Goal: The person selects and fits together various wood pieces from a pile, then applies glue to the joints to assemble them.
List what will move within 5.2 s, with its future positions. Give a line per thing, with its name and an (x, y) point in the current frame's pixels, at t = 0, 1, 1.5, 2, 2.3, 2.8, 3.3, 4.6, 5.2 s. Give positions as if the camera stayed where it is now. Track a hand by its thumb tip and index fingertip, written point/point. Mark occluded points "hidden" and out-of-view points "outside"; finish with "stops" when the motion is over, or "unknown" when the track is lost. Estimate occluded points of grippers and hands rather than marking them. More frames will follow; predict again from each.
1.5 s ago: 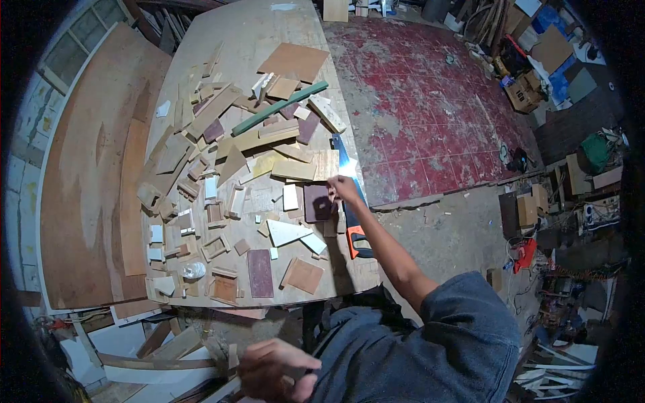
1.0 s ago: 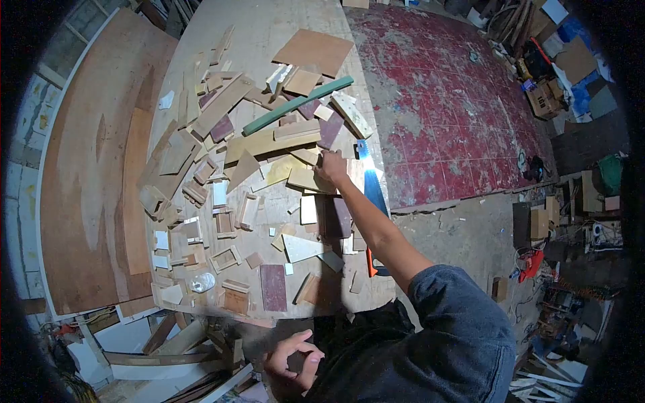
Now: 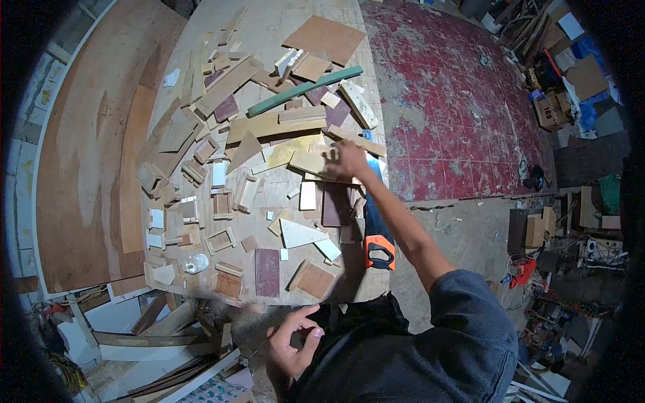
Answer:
pale rectangular wooden board: (316, 165) (333, 234) (299, 302) (300, 314) (327, 322) (341, 336) (404, 300) (389, 286) (394, 265)
brown plywood square with pale edge block: (311, 279) (311, 279) (311, 279) (311, 279) (311, 279) (311, 279) (311, 279) (287, 229) (307, 179)
left hand: (318, 328)/(311, 309) (320, 320)/(315, 304) (295, 318)/(297, 306) (300, 341)/(301, 326) (313, 378)/(312, 338) (328, 367)/(329, 354) (317, 326)/(316, 316) (285, 245)/(278, 240) (297, 192)/(284, 187)
right hand: (329, 169)/(334, 146) (350, 258)/(340, 248) (321, 348)/(326, 307) (344, 328)/(338, 316) (364, 322)/(357, 318) (364, 332)/(361, 330) (432, 291)/(423, 292) (414, 282)/(410, 286) (416, 263)/(413, 268)

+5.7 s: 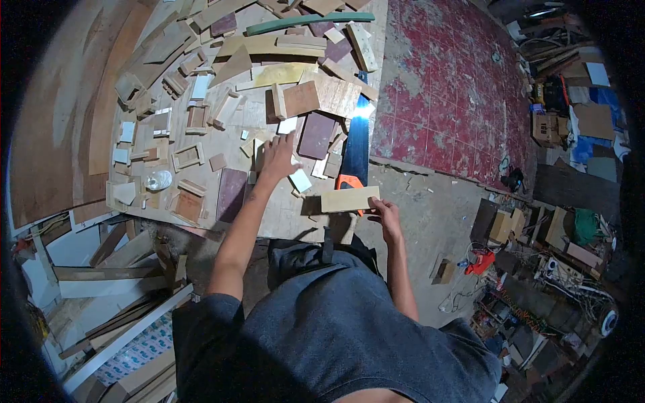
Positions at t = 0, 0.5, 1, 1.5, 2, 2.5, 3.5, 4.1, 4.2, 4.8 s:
pale rectangular wooden board: (350, 199) (358, 201) (356, 202) (353, 199) (354, 193) (349, 194) (354, 211) (355, 217) stops
white triangular wood piece: (274, 157) (273, 142) (263, 143) (269, 146) stops
small thin brownish wood strip: hidden hidden hidden hidden (301, 175) (302, 191) (307, 197) (309, 204) stops
left hand: (297, 162)/(289, 134) (290, 148)/(290, 132) (299, 148)/(301, 141) (296, 161)/(298, 147) (302, 178)/(300, 169) (300, 193)/(297, 187) (303, 204)/(302, 197) (304, 211)/(303, 204) stops
right hand: (375, 197)/(370, 204) (382, 201)/(378, 207) (379, 201)/(375, 207) (377, 199)/(371, 203) (379, 199)/(373, 201) (378, 204)/(372, 202) (383, 222)/(377, 216) (384, 227)/(378, 221) stops

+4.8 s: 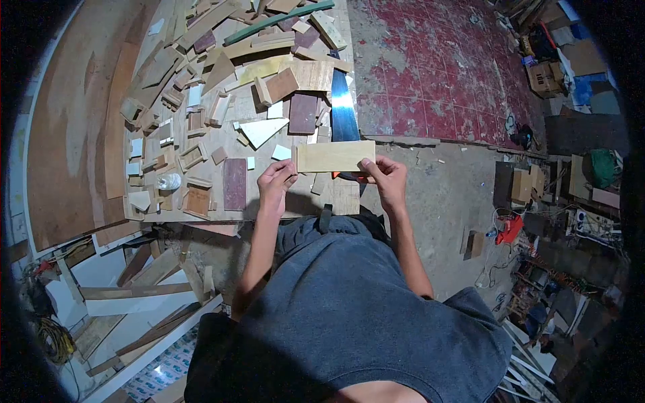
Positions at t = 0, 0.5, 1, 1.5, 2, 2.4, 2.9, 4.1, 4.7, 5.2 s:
pale rectangular wooden board: (336, 156) (338, 156) (340, 159) (347, 156) (349, 160) (354, 164) (349, 165) (351, 165) (349, 175) (354, 175)
small thin brownish wood strip: (294, 158) (295, 157) (298, 155) (285, 156) (281, 156) (284, 157) (281, 161) (282, 169) (289, 174) (294, 172)
left hand: (289, 166)/(289, 162) (290, 163)/(291, 160) (290, 160)/(293, 156) (274, 154)/(281, 150) (273, 156)/(279, 150) (276, 155)/(283, 150) (283, 170)/(280, 154) (292, 178)/(282, 159) (286, 194)/(286, 167) (290, 196)/(290, 164)
right hand: (366, 160)/(362, 159) (365, 163)/(362, 158) (359, 170)/(369, 161) (379, 166)/(384, 161) (389, 169)/(382, 149) (397, 170)/(386, 150) (393, 163)/(378, 148) (398, 170)/(380, 155) (392, 193)/(382, 167) (397, 194)/(386, 167)

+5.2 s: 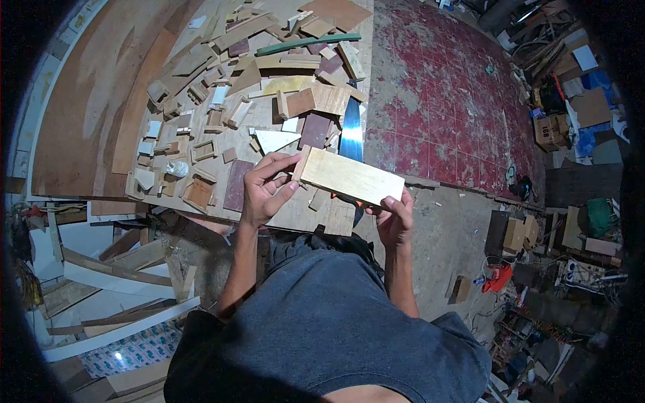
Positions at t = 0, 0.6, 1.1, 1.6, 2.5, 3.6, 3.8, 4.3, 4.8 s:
pale rectangular wooden board: (353, 178) (352, 172) (355, 166) (357, 163) (357, 161) (356, 165) stops
small thin brownish wood strip: (301, 163) (300, 154) (304, 146) (306, 140) (296, 139) (307, 144) (304, 146) stops
left hand: (294, 184)/(299, 156) (289, 176)/(293, 152) (293, 165)/(297, 142) (297, 158)/(301, 136) (299, 144)/(290, 132) (294, 147)/(296, 145) (297, 150)/(299, 143) stops
right hand: (389, 199)/(382, 177) (388, 193)/(381, 173) (387, 189)/(385, 168) (384, 185)/(393, 177) (385, 185)/(389, 173) (381, 185)/(389, 177) (375, 187)/(386, 183) stops

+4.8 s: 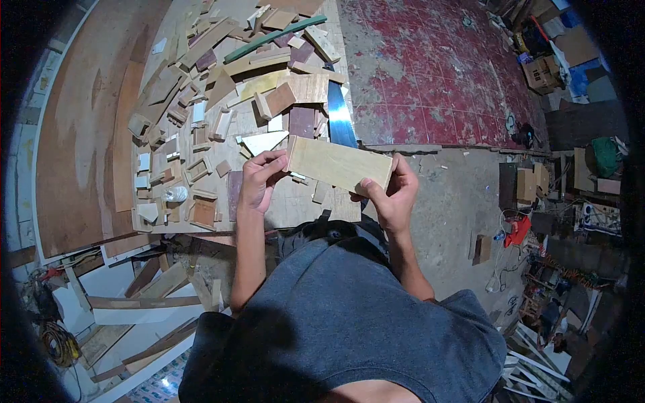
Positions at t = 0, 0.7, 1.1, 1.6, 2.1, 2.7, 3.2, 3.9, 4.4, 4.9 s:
pale rectangular wooden board: (341, 166) (340, 170) (343, 171) (339, 164) (335, 163) (336, 163) (336, 165) (322, 191) (288, 207) (287, 208)
small thin brownish wood strip: (289, 153) (289, 155) (291, 155) (286, 156) (286, 155) (287, 159) (288, 160) (245, 209) (229, 231) (232, 227)
left hand: (282, 160)/(283, 152) (281, 162)/(283, 154) (284, 162)/(285, 154) (278, 158)/(280, 154) (282, 156)/(287, 145) (283, 150)/(289, 155) (286, 149)/(289, 156) (241, 209)/(244, 199) (224, 232)/(225, 221) (229, 227)/(228, 214)
right hand: (365, 178)/(380, 176) (364, 183)/(379, 180) (367, 183)/(383, 181) (371, 172)/(366, 160) (373, 162)/(364, 162) (373, 160)/(360, 161) (369, 165)/(351, 163) (336, 189)/(337, 185) (306, 197)/(323, 198) (323, 200)/(335, 190)

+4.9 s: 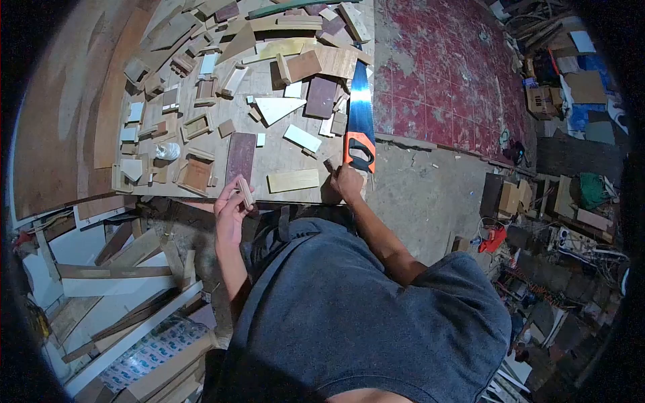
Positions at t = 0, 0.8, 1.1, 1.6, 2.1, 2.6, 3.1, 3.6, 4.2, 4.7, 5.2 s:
white triangular wood piece: (275, 108) (275, 108) (275, 108) (275, 108) (271, 104) (286, 87) (315, 97) stops
small thin brownish wood strip: (245, 193) (255, 191) (246, 201) (246, 206) (235, 210) (224, 214) (222, 206) (219, 205) (273, 165) (280, 153) (280, 153)
short yellowish wood block: (255, 114) (255, 114) (255, 114) (255, 114) (255, 114) (255, 114) (255, 114) (263, 109) (323, 175) (312, 159) (287, 189)
left hand: (242, 193)/(240, 177) (254, 195)/(249, 174) (245, 203)/(238, 185) (246, 209)/(239, 191) (235, 213)/(228, 194) (223, 216)/(216, 202) (222, 209)/(217, 194) (219, 209)/(212, 193) (285, 172)/(275, 162) (283, 162)/(289, 160) (285, 192)/(289, 187)
right hand: (332, 177)/(346, 169) (335, 170)/(338, 177) (321, 161)/(331, 158) (316, 161)/(323, 158) (263, 123)/(272, 96) (278, 103)/(295, 81) (282, 106)/(289, 85) (265, 123)/(275, 112) (345, 157)/(302, 170) (315, 166)/(316, 149) (327, 182)/(326, 178)

